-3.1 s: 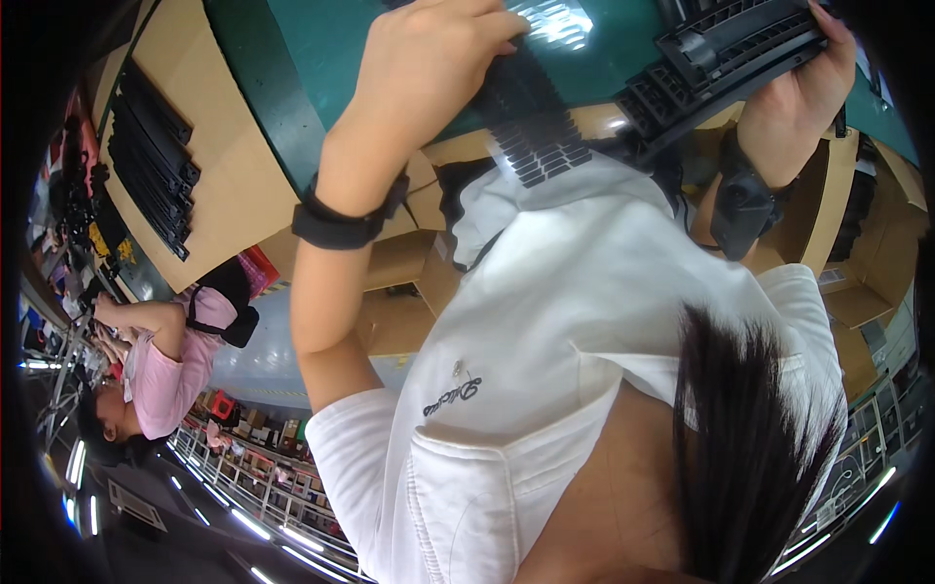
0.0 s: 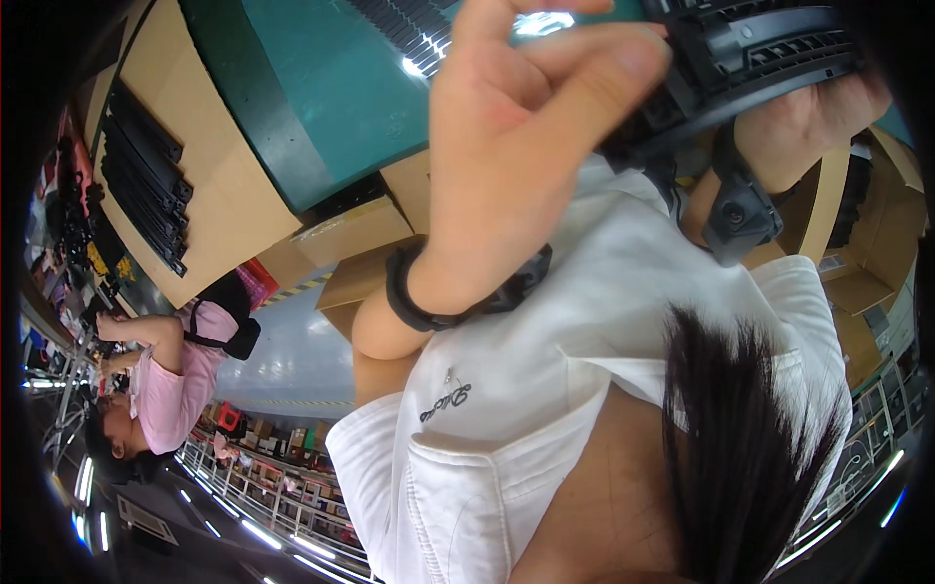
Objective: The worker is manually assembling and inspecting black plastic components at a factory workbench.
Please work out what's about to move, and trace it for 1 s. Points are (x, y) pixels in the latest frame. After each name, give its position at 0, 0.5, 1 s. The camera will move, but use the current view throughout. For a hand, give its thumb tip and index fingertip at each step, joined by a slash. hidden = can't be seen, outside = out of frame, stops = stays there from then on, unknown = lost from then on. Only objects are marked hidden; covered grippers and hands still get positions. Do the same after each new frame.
left hand: (611, 54)/(611, 60) (593, 48)/(595, 50) (483, 42)/(489, 30)

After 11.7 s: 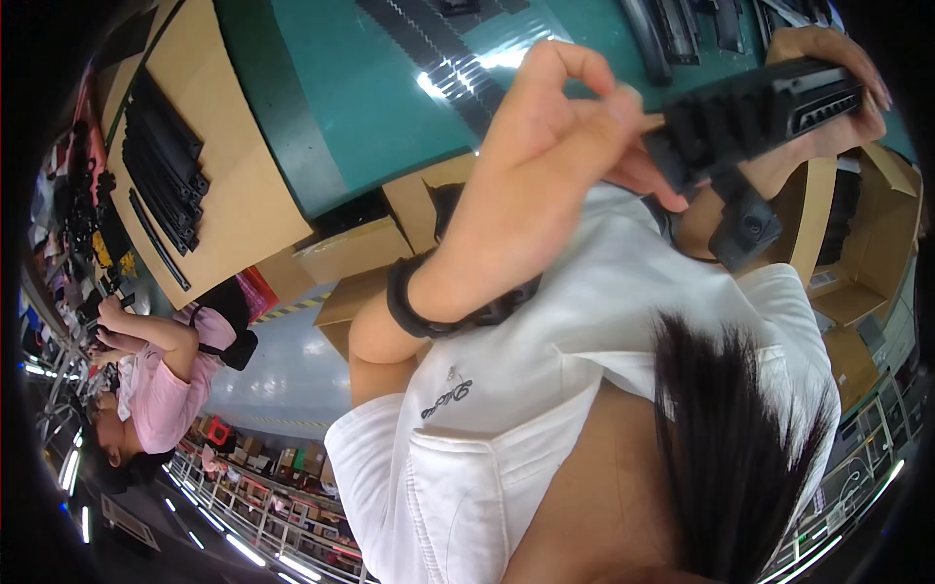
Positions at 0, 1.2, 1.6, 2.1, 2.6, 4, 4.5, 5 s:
bunch of black plastic trim strips: (752, 117) (173, 106) (181, 133) stops
bunch of black plastic trim strips: hidden outside outside (581, 12) outside outside outside (559, 14)
left hand: (629, 84)/(606, 83) (182, 108)/(149, 120) (621, 40)/outside outside/(610, 24) outside/(557, 4) (587, 51)/(523, 7) (541, 1)/(557, 24) (597, 97)/(590, 52)

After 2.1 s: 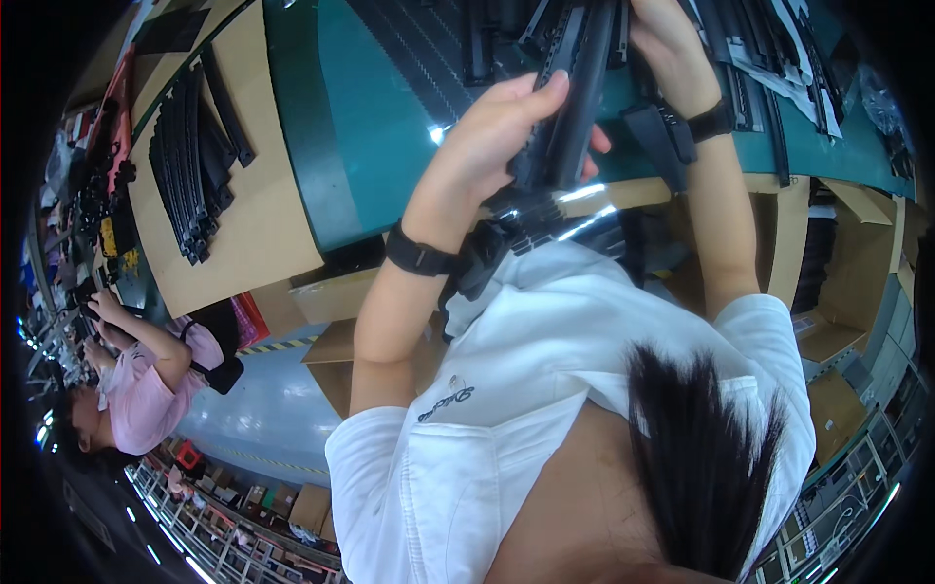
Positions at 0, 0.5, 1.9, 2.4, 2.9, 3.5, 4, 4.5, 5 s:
bunch of black plastic trim strips: (570, 88) (559, 73) (542, 49) (530, 69) (551, 91) (439, 131) (518, 114) (478, 136) (506, 117)
single black plastic trim strip: hidden hidden hidden hidden hidden (672, 92) (572, 109) hidden hidden
left hand: (567, 69)/(593, 98) (538, 71)/(550, 80) (570, 124)/(522, 84) (536, 82)/(548, 100) (577, 164)/(574, 125) (435, 264)/(451, 202) (510, 127)/(539, 156) (447, 107)/(517, 147) (526, 130)/(545, 154)
right hand: outside outside outside outside outside/(525, 5) (750, 3)/outside outside unknown

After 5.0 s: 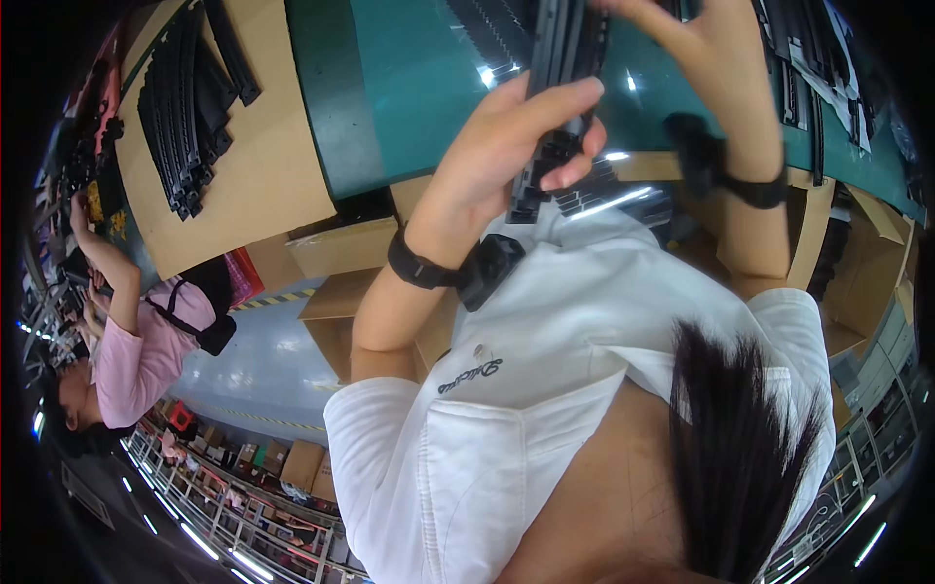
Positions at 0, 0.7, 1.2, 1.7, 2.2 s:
bunch of black plastic trim strips: (562, 66) (583, 96) (687, 128) (695, 124) (661, 127)
left hand: (587, 81)/(601, 110) (623, 78)/(621, 108) (707, 131)/(703, 192) (539, 131)/(536, 80) (516, 107)/(527, 99)
right hand: (593, 13)/outside (558, 33)/(550, 3) (759, 76)/(726, 36) (746, 45)/(736, 41) (701, 33)/(687, 31)

